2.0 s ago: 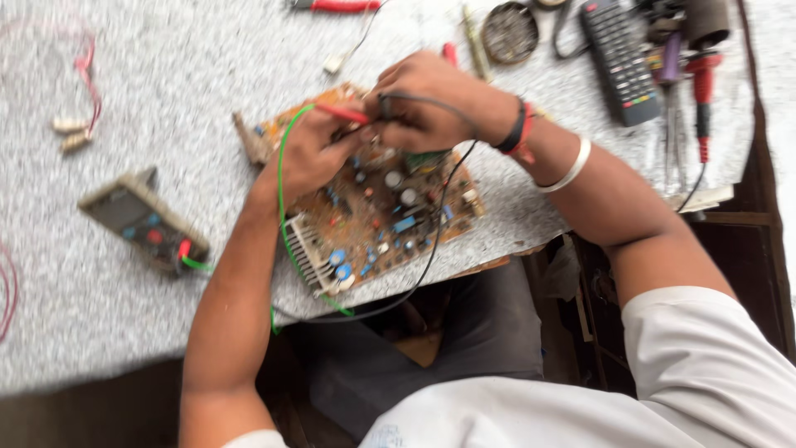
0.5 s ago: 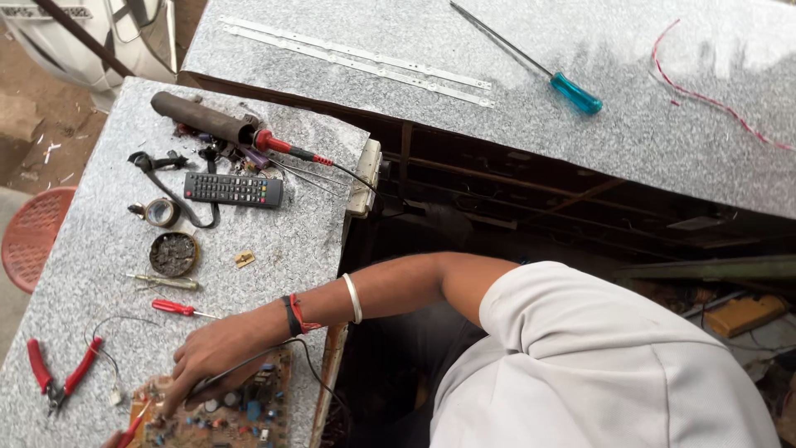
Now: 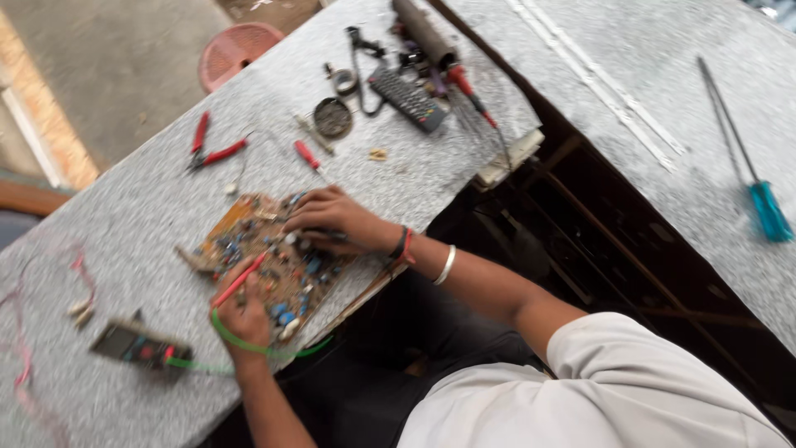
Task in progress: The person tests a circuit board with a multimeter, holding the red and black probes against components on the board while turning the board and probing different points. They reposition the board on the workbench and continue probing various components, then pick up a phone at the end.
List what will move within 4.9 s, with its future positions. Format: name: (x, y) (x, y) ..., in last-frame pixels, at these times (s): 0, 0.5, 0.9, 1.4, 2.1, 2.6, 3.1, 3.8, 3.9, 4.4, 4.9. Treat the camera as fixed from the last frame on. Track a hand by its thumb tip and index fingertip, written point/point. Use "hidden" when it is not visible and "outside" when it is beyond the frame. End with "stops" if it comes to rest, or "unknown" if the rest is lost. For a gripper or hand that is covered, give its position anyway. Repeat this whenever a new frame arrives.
brown circuit board: (267, 259) (267, 259) (267, 259) (267, 259) (274, 255) (271, 285) (258, 291) (233, 293) stops
red multimeter probe with green lead: (240, 279) (240, 281) (234, 286) (226, 287) (258, 295) (269, 322) (282, 304) (286, 305) stops
black multimeter probe: (321, 236) (324, 227) (325, 227) (326, 226) (364, 210) (349, 250) (331, 238) (291, 251) (293, 249) (304, 258) (315, 256)
left hand: (249, 274)/(246, 259) (255, 275)/(253, 265) (249, 277)/(248, 266) (241, 276)/(240, 264) (265, 290)/(260, 279) (276, 309)/(270, 301) (292, 292)/(281, 286) stops
right hand: (306, 241)/(286, 232) (312, 237)/(295, 228) (314, 235)/(295, 227) (313, 233)/(294, 223) (341, 201)/(329, 188) (325, 246)/(320, 238) (306, 258)/(304, 248) (278, 266)/(288, 260) (278, 265)/(289, 259) (287, 273)/(293, 266) (297, 267)/(300, 265)

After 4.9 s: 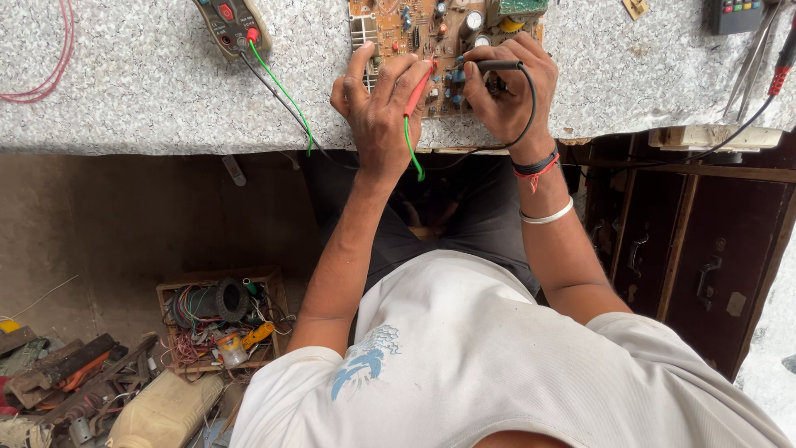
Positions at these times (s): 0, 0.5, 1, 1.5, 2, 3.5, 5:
black multimeter probe: (495, 65) (497, 60) (499, 65) (501, 65) (501, 66) (509, 71) (581, 58)
right hand: (466, 61)/(469, 61) (470, 60)/(474, 53) (470, 58)/(476, 55) (472, 58)/(477, 52) (473, 61)/(478, 53) (485, 71)/(487, 56) (543, 61)/(568, 17)

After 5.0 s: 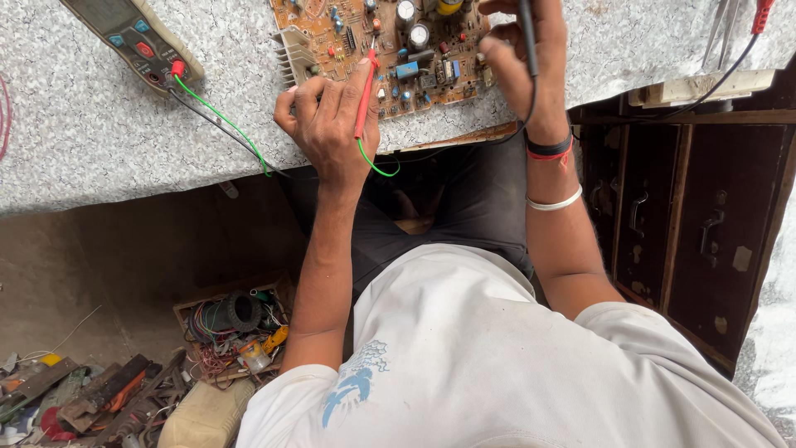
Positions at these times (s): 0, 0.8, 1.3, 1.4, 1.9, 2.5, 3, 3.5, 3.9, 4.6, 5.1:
brown circuit board: (377, 27) (381, 38) (381, 39) (382, 40) (381, 42) (375, 53) stops
black multimeter probe: (527, 31) (528, 43) (527, 45) (522, 49) (505, 49) (518, 94) (491, 104) stops
right hand: (486, 41)/outside (493, 73)/outside (486, 78)/(502, 5) (483, 79)/(499, 5) (470, 79)/(479, 7) (470, 103)/(483, 60) (461, 112)/(471, 84) (463, 113)/(470, 83) (462, 110)/(469, 82) (462, 109)/(470, 82) (467, 103)/(473, 74)

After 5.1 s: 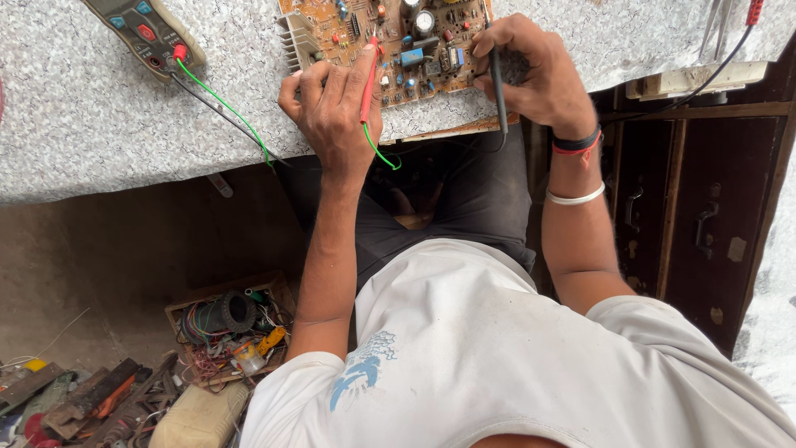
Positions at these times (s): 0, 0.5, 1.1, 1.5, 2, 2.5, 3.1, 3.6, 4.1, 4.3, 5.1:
brown circuit board: (384, 26) (390, 29) (389, 38) (389, 35) (388, 28) (385, 23) (378, 5) (391, 22) stops
red multimeter probe with green lead: (369, 81) (372, 79) (369, 84) (369, 83) (362, 83) (336, 82) (337, 80) (336, 83) (339, 78) stops
black multimeter probe: (498, 85) (508, 76) (442, 92) (442, 91) (474, 87) (402, 106) (399, 99) (406, 101) (407, 95) (398, 98) (480, 93)
left hand: (382, 72)/(368, 46) (381, 68)/(370, 43) (378, 75)/(367, 48) (380, 75)/(366, 46) (373, 69)/(359, 45) (346, 70)/(335, 42) (350, 69)/(339, 46) (346, 73)/(337, 50) (355, 66)/(342, 44) (354, 64)/(342, 42) (362, 65)/(348, 45)
right hand: (474, 85)/(481, 53) (473, 87)/(489, 46) (422, 99)/(423, 57) (421, 100)/(425, 60) (437, 94)/(443, 47) (382, 92)/(375, 78) (385, 89)/(380, 73) (397, 94)/(390, 67) (388, 85)/(384, 70) (381, 89)/(381, 77) (464, 96)/(440, 56)

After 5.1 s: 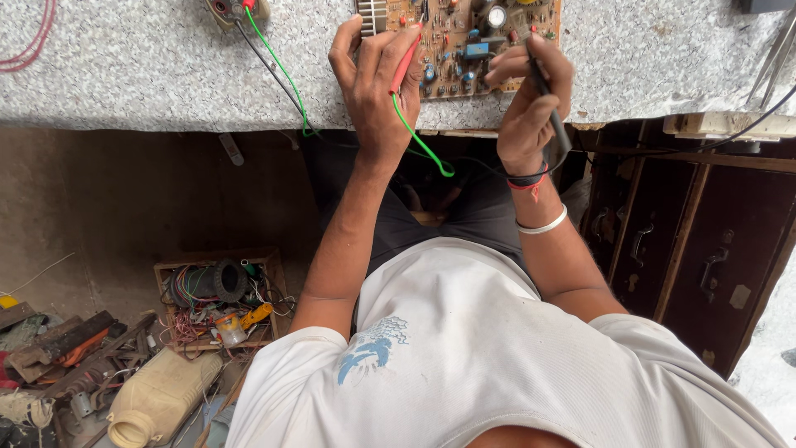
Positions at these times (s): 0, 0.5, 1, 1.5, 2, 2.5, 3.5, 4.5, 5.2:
red multimeter probe with green lead: (405, 60) (402, 64) (402, 63) (401, 62) (406, 64) (388, 80) (409, 68) (397, 63) (449, 56)
black multimeter probe: (547, 97) (517, 108) (498, 102) (499, 101) (487, 91) (463, 89) (506, 56) (499, 44) outside
left hand: (426, 51)/(418, 28) (428, 51)/(419, 35) (426, 51)/(420, 34) (427, 49)/(420, 33) (427, 50)/(420, 32) (403, 64)/(400, 40) (428, 55)/(422, 38) (417, 43)/(414, 24) (461, 49)/(457, 22)
right hand: (533, 97)/(514, 54) (475, 75)/(472, 85) (459, 72)/(463, 78) (455, 72)/(459, 79) (448, 73)/(475, 63) (437, 63)/(448, 55) (489, 42)/(493, 26) (483, 35)/(490, 11) outside

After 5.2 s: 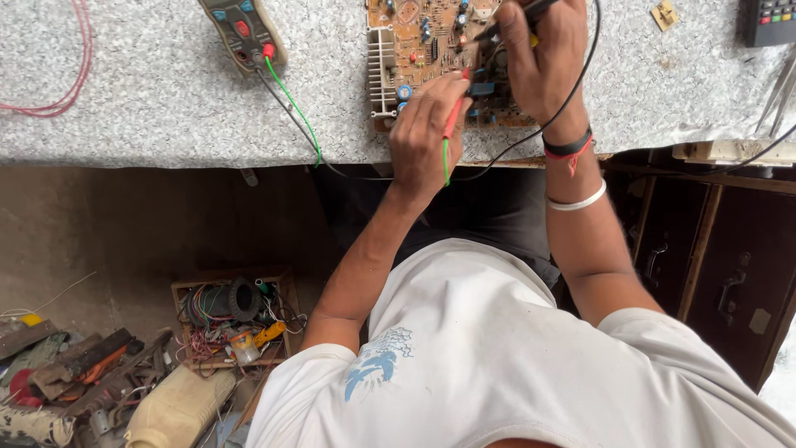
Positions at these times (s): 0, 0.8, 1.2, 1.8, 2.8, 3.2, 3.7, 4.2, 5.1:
brown circuit board: (458, 47) (458, 47) (458, 47) (458, 47) (502, 23) (516, 15) stops
red multimeter probe with green lead: (455, 107) (454, 94) (458, 90) (449, 93) outside outside (449, 8) (447, 6) (455, 6)
black multimeter probe: (512, 19) (537, 3) (538, 1) (519, 2) outside outside outside outside outside
left hand: (467, 100)/(462, 78) (465, 85)/(461, 67) (470, 80)/(464, 62) (462, 87)/(454, 66) outside outside/(462, 4) (471, 0)/(462, 8) outside/(460, 6) (480, 5)/(471, 2)
right hand: (512, 6)/(519, 16) (504, 8)/(513, 6) (503, 7)/(510, 6) (493, 10)/(501, 10) outside outside outside outside outside

